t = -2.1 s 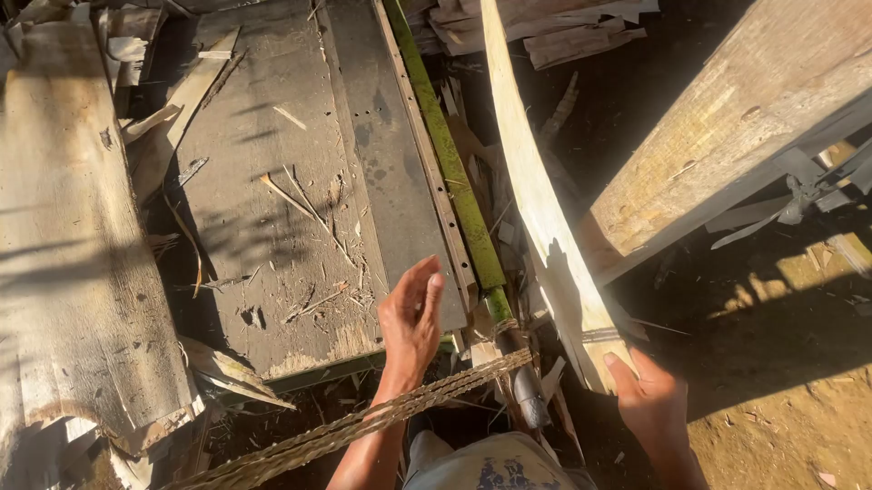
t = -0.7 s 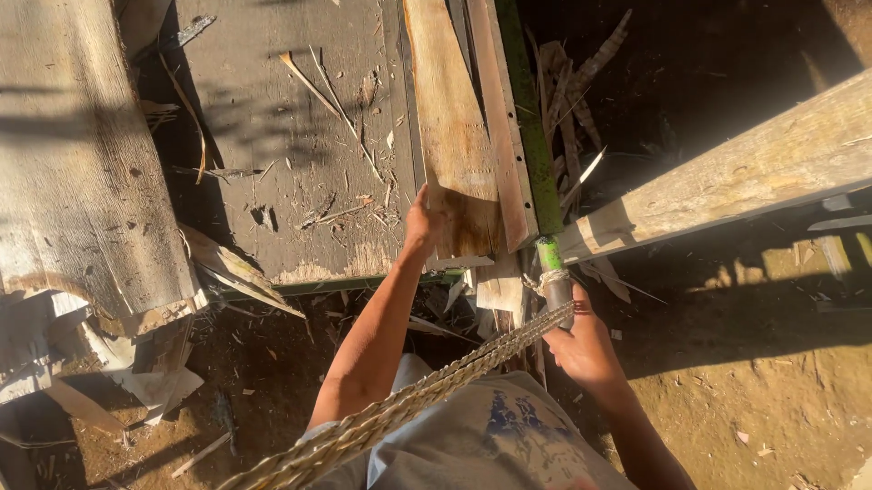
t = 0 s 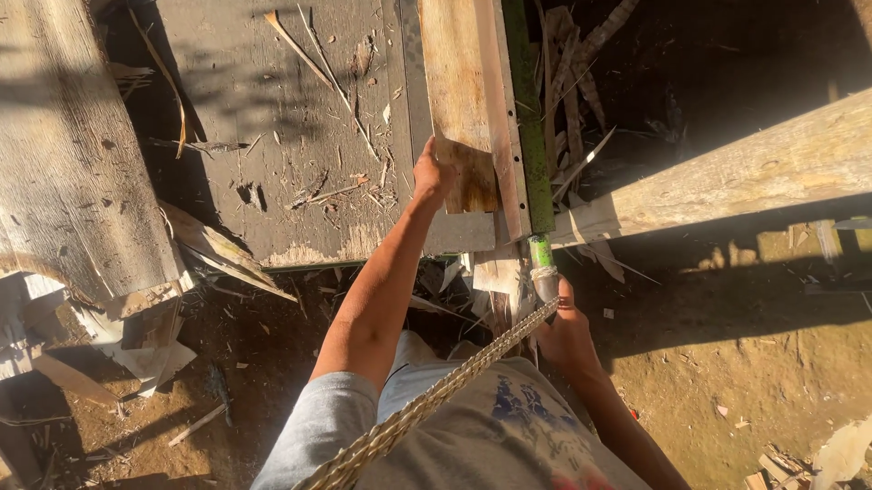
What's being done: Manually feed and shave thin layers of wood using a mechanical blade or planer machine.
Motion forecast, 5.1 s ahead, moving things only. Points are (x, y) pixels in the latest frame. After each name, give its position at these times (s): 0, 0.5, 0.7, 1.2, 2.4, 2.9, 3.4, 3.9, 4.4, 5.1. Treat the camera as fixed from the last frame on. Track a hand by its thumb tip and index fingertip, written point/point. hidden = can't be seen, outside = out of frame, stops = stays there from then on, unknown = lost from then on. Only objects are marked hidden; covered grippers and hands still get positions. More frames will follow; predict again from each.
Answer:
narrow wood veneer strip: (456, 82) (474, 94) (460, 90) (354, 137) (324, 191) (309, 156) (291, 145) (404, 161) (417, 145) (442, 78)
green cutter lever with blade: (525, 122) (525, 139) (521, 135) (521, 104) (528, 106) (560, 108) (533, 103) (531, 94) (534, 92) (508, 96)
left hand: (447, 170)/(430, 136) (470, 164)/(445, 132) (453, 169)/(436, 136) (311, 271)/(308, 256) (186, 261)/(183, 253) (178, 178)/(147, 189) (272, 162)/(241, 166) (375, 175)/(348, 145) (422, 263)/(413, 241) (453, 181)/(430, 146)
right hand: (532, 313)/(553, 275) (519, 305)/(534, 288) (521, 312)/(539, 289) (530, 315)/(549, 289) (538, 314)/(549, 278) (564, 314)/(580, 271) (531, 313)/(549, 298) (535, 304)/(548, 285) (534, 309)/(551, 273) (524, 310)/(548, 264)

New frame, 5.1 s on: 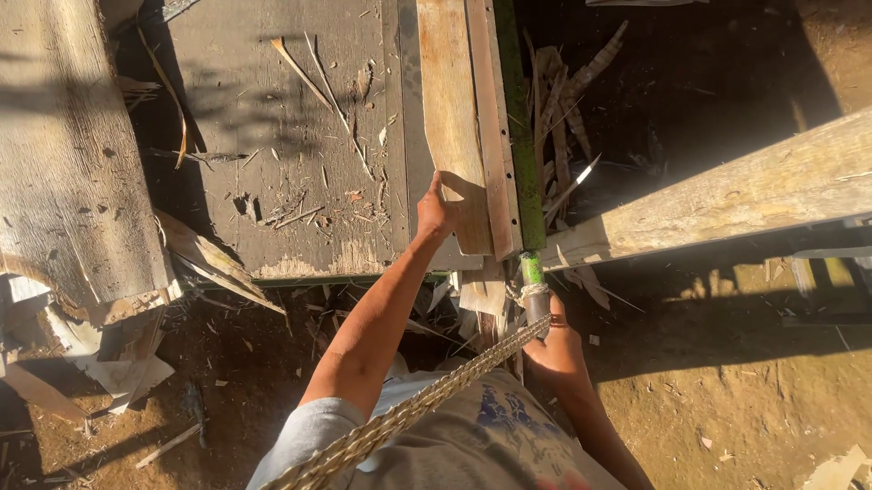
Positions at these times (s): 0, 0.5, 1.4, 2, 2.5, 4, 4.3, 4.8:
narrow wood veneer strip: (451, 109) (449, 119) (450, 125) (439, 148) (425, 187) (260, 254) (112, 340) hidden
green cutter lever with blade: (515, 129) (513, 138) (513, 151) (528, 144) (515, 143) stops
thin wood sliver: hidden hidden (476, 165) (466, 151) (461, 197) (415, 333) (401, 342) (375, 358)
left hand: (456, 205)/(435, 171) (464, 200)/(433, 173) (444, 200)/(422, 168) (433, 244)/(428, 235) (429, 285)/(432, 284) (332, 328)/(327, 316) (270, 419)/(271, 406) outside
right hand: (522, 333)/(546, 290) (527, 329)/(547, 284) (522, 332)/(534, 302) (540, 321)/(532, 302) (452, 276)/(452, 274) (554, 428)/(552, 423) (503, 387)/(500, 380) (431, 375)/(431, 369)

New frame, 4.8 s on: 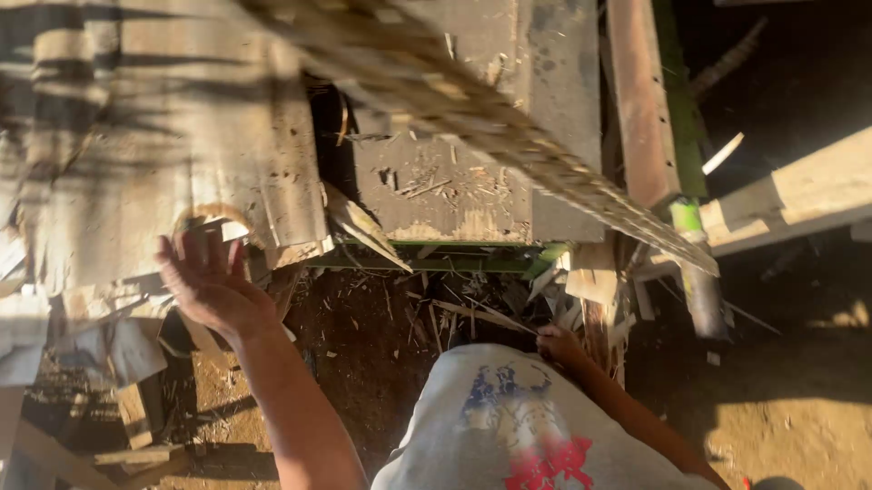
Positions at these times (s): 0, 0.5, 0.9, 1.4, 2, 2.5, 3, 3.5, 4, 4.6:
pale pointed veneer offcut: hidden hidden (593, 250) (600, 196) (685, 128) (625, 201) hidden hidden hidden hidden
bunch of thin wood trimmings: (686, 108) (686, 108) (686, 108) (686, 108) (686, 108) (686, 108) (693, 88) (708, 100) (666, 148) (687, 122)
left hand: (157, 258)/(159, 234) (536, 220)/(529, 205) (555, 168)/(546, 154) (562, 160)/(544, 139) (561, 160)/(535, 139) (567, 164)/(542, 140) (565, 163)/(538, 137) stops
right hand: (537, 338)/(535, 334) (586, 324)/(587, 323) (590, 289)/(609, 291) (573, 258)/(570, 261) (646, 187)/(658, 191) (579, 238)/(586, 236) (607, 199)/(626, 196) (614, 199)/(657, 190) (563, 253)/(589, 251) (590, 204)/(592, 210)

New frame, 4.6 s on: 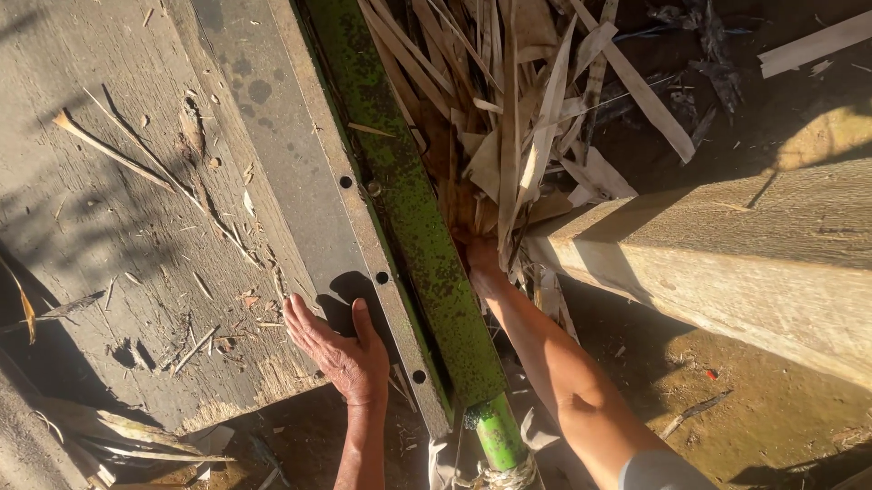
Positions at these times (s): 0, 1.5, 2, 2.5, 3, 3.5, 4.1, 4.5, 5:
wide notched wood veneer sheet: (27, 442) (27, 442) (27, 442) (27, 442) (27, 442) (27, 442) outside outside (85, 447)
bunch of thin wood trimmings: (511, 136) (518, 183) (518, 183) (518, 183) (518, 183) (518, 183) hidden hidden hidden
left hand: (359, 299)/(291, 295) (380, 331)/(310, 328) (404, 486)/(383, 477) (411, 435)/(406, 420) outside outside outside outside outside
right hand: (460, 228)/(468, 225) (489, 294)/(503, 264) (509, 399)/(507, 384) (486, 422)/(480, 392) (512, 461)/(497, 434) (490, 424)/(502, 414) (370, 459)/(375, 433) (298, 452)/(315, 430) (295, 466)/(307, 422)

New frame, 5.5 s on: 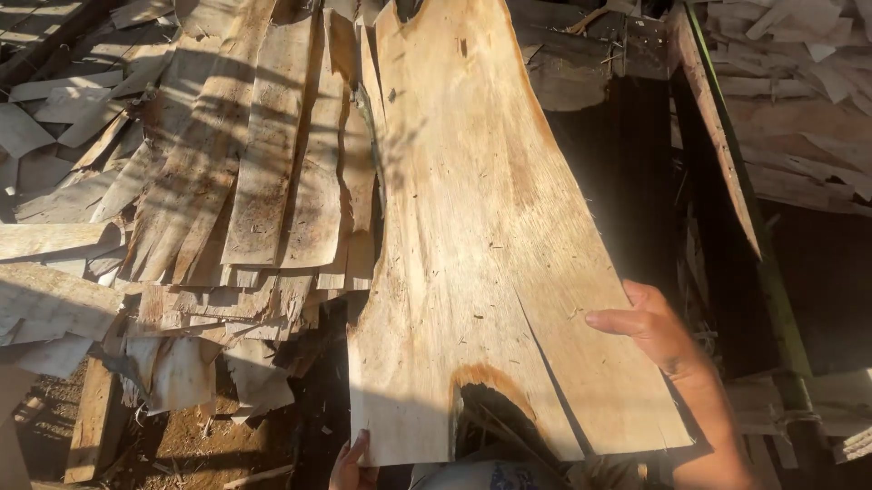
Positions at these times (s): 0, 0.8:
wide notched wood veneer sheet: (477, 231) (587, 179)
left hand: (361, 431)/(362, 433) (430, 296)/(477, 299)
right hand: (590, 317)/(577, 291) (458, 270)/(485, 270)

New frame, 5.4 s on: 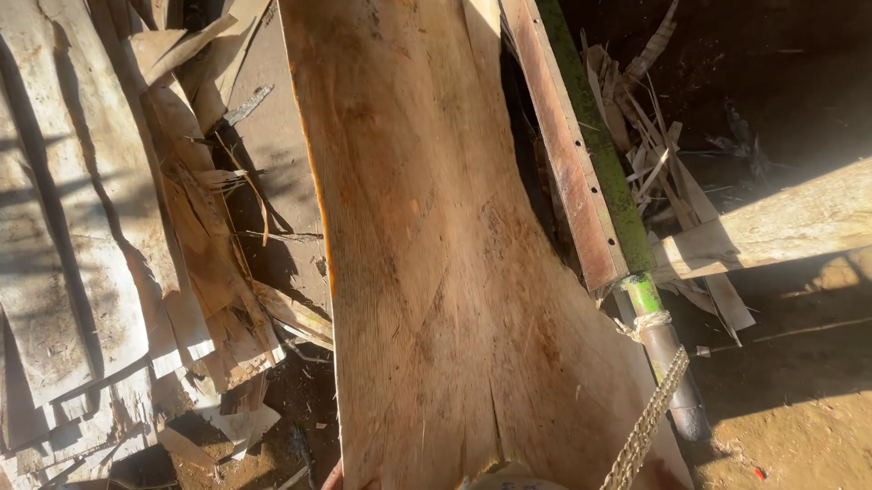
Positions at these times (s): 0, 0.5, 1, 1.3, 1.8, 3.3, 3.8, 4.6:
green cutter lever with blade: (586, 150) (580, 121) (578, 100) (556, 99) (544, 98) (537, 136) (554, 136) (540, 134)
wide notched wood veneer sheet: hidden hidden (455, 220) (439, 211) (439, 178) (423, 139) (430, 125) (419, 126)

